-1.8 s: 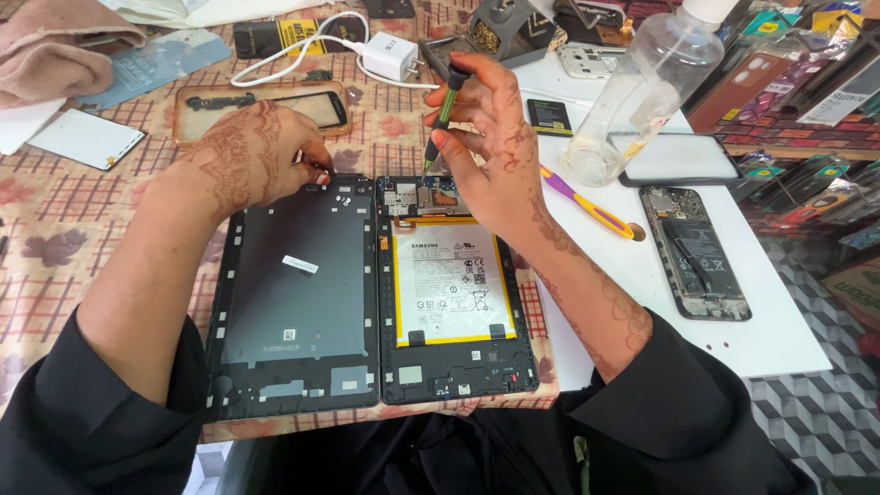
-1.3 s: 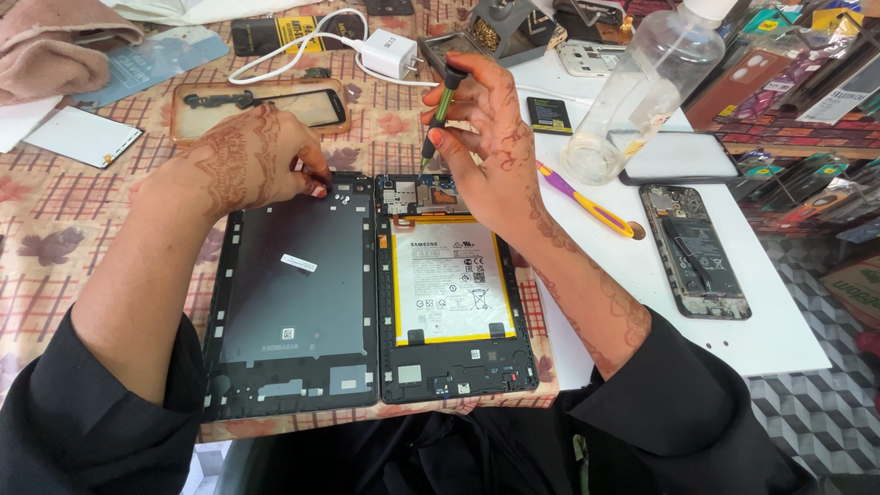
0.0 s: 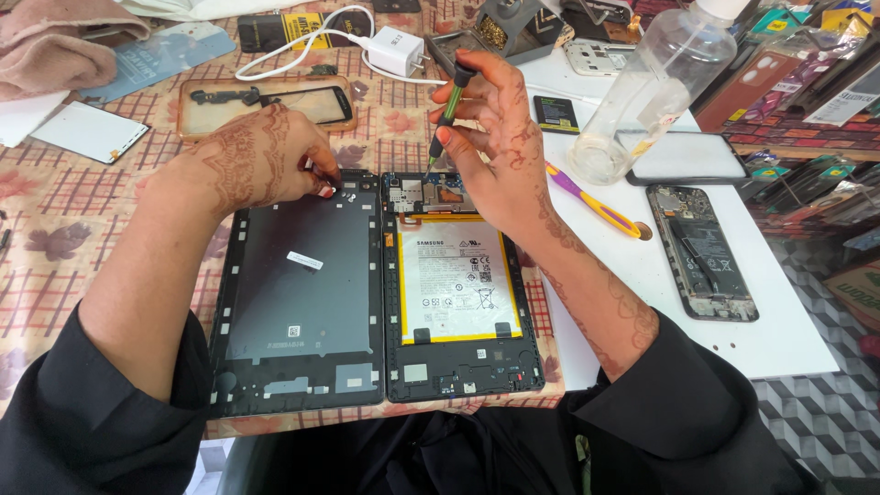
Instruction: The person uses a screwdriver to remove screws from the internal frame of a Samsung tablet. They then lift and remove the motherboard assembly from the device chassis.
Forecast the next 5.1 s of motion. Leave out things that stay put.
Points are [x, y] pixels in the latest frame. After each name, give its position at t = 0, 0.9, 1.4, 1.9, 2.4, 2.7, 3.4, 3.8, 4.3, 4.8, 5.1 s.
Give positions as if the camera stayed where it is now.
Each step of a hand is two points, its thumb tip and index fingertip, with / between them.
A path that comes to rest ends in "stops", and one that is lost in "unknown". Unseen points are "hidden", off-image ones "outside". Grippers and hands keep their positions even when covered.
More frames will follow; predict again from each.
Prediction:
left hand: [323, 190]/[336, 177] [330, 181]/[345, 176] [337, 176]/[353, 165] [360, 181]/[414, 180] [356, 185]/[417, 183] [350, 188]/[416, 186] [346, 190]/[410, 185] [351, 187]/[412, 184] [349, 190]/[406, 185] [367, 181]/[405, 177] [360, 184]/[401, 180]
right hand: [436, 132]/[461, 47] [417, 141]/[441, 52] [429, 136]/[443, 47] [446, 141]/[454, 38] [435, 143]/[464, 39] [444, 138]/[461, 34] [430, 136]/[459, 39] [442, 137]/[461, 31] [444, 138]/[451, 39] [447, 135]/[448, 40] [445, 136]/[445, 44]

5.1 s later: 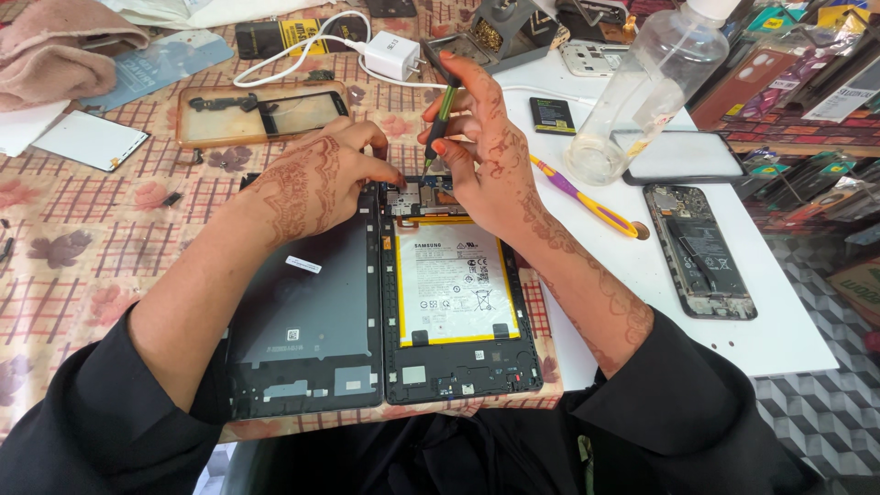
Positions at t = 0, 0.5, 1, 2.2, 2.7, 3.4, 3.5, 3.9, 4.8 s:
left hand: [359, 188]/[400, 183] [348, 197]/[411, 188] [350, 197]/[410, 189] [345, 198]/[406, 191] [347, 197]/[407, 190] [348, 198]/[404, 191] [348, 197]/[405, 190] [350, 201]/[407, 188] [396, 182]/[409, 158]
right hand: [442, 139]/[440, 48] [425, 146]/[443, 53] [417, 148]/[439, 50] [448, 149]/[440, 55] [449, 150]/[441, 55] [430, 135]/[451, 51] [418, 142]/[446, 48] [418, 149]/[439, 51] [446, 147]/[473, 53]

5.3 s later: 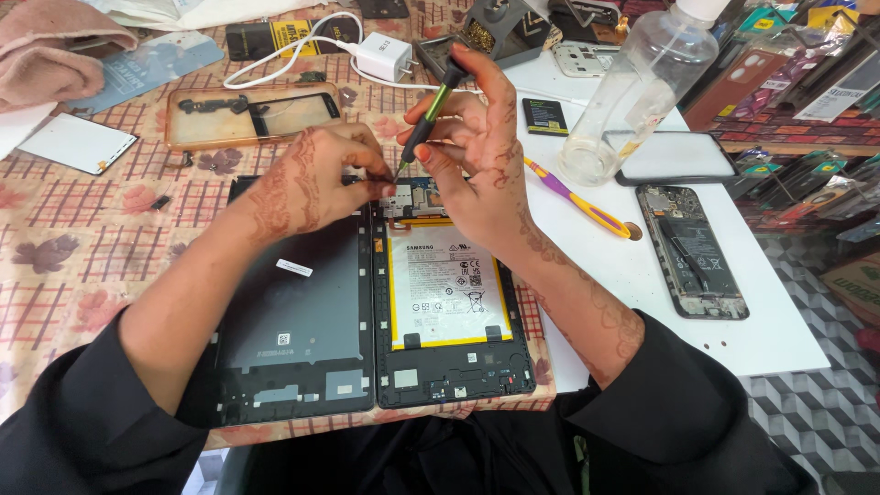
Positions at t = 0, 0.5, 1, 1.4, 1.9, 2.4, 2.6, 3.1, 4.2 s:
green and black screwdriver: [428, 118] [403, 140] [402, 144] [395, 155] [403, 149] stops
left hand: [394, 194]/[389, 181] [305, 196]/[309, 186] [306, 202]/[307, 188] [304, 203]/[312, 186] [304, 203]/[309, 187] [299, 186]/[319, 179] [300, 186]/[319, 179] [309, 187]/[321, 179] [318, 188]/[322, 175]
right hand: [417, 152]/[463, 62] [400, 176]/[422, 81] [397, 182]/[412, 89] [387, 191]/[405, 106] [387, 185]/[410, 97] [395, 183]/[412, 97] [409, 173]/[421, 89] [409, 178]/[415, 91] [407, 176]/[411, 88]

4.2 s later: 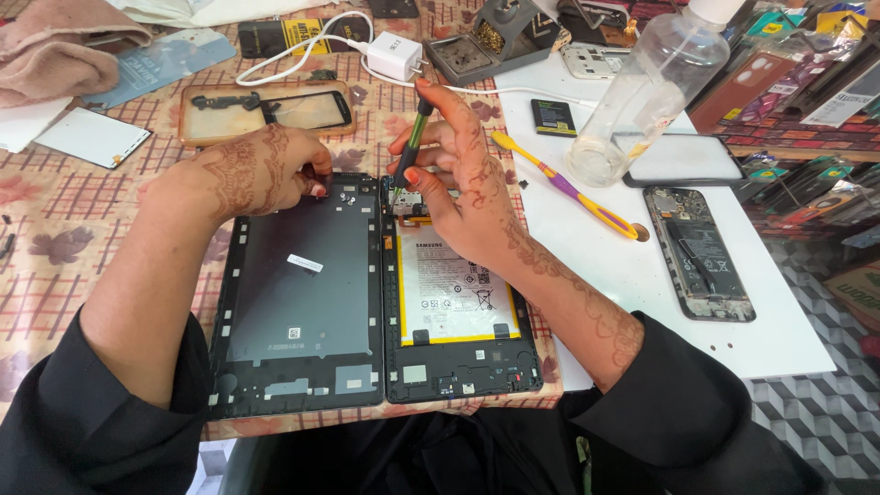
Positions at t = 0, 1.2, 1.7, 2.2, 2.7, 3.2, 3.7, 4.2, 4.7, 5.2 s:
left hand: [325, 186]/[329, 173] [332, 180]/[334, 163] [325, 189]/[332, 172] [322, 189]/[325, 175] [349, 195]/[380, 192] [355, 202]/[381, 198] [344, 195]/[373, 208] [342, 201]/[376, 213] [361, 202]/[375, 211] [346, 190]/[381, 200]
right hand: [414, 175]/[421, 87] [406, 176]/[418, 94] [406, 174]/[418, 91] [394, 181]/[412, 99] [405, 176]/[421, 94] [417, 176]/[424, 93] [396, 177]/[420, 94] [404, 179]/[425, 88] [410, 182]/[435, 90] [424, 180]/[432, 101]

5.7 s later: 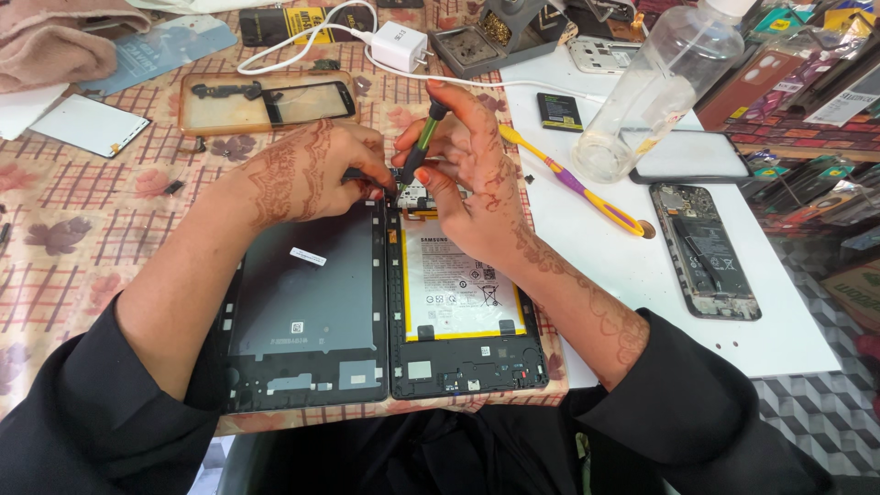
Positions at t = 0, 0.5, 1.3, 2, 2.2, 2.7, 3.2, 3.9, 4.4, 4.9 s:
green and black screwdriver: [419, 146] [418, 146] [414, 147] [410, 146] [407, 148] [403, 151] [426, 134] [438, 126] [447, 120] [446, 121]
left hand: [370, 195]/[394, 185] [373, 200]/[393, 189] [374, 201]/[393, 187] [387, 197]/[394, 172] [388, 197]/[392, 173] [388, 197]/[393, 178] [383, 206]/[398, 185] [377, 206]/[384, 198] [371, 187]/[376, 175] [326, 182]/[333, 168]
right hand: [428, 174]/[436, 91] [423, 173]/[439, 94] [408, 174]/[427, 97] [401, 178]/[424, 97] [402, 177]/[418, 104] [401, 184]/[415, 105] [424, 161]/[450, 86] unknown

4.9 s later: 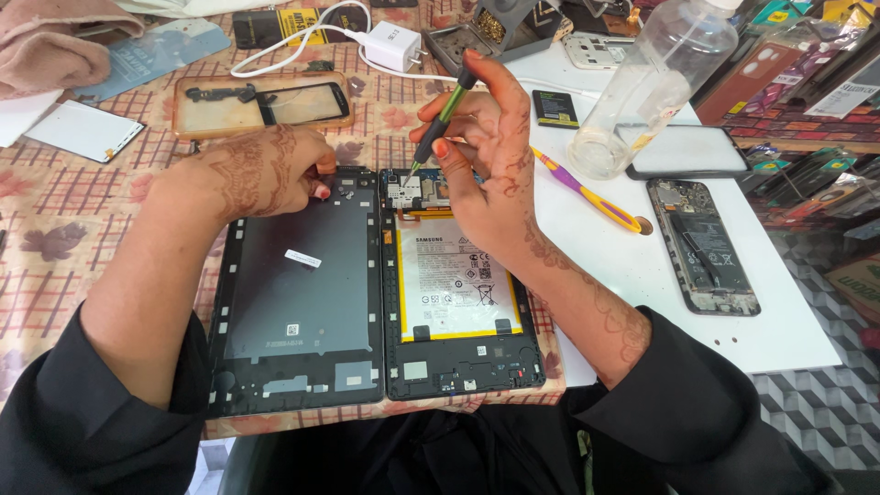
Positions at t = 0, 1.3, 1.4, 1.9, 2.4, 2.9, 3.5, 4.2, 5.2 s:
green and black screwdriver: [441, 120] [471, 105] [470, 108] [482, 114] [497, 125] [503, 129] [494, 126] [487, 127] [486, 134]
small silver metal shield plate: [404, 191] hidden hidden hidden [396, 135] [415, 137] stops
left hand: [323, 183]/[330, 169] [416, 213]/[422, 205] [411, 212]/[422, 205] [402, 180]/[407, 153] [369, 168]/[394, 146] [422, 185]/[415, 168] [422, 245]/[410, 201] [435, 236]/[412, 204] [430, 239]/[435, 205]
right hand: [434, 143]/[475, 68] [473, 101]/[466, 88] [470, 102]/[463, 91] [484, 81]/[480, 80] [499, 82]/[494, 85] [511, 87]/[502, 83] [505, 84]/[495, 75] [489, 77]/[477, 75] [479, 70]/[467, 93]

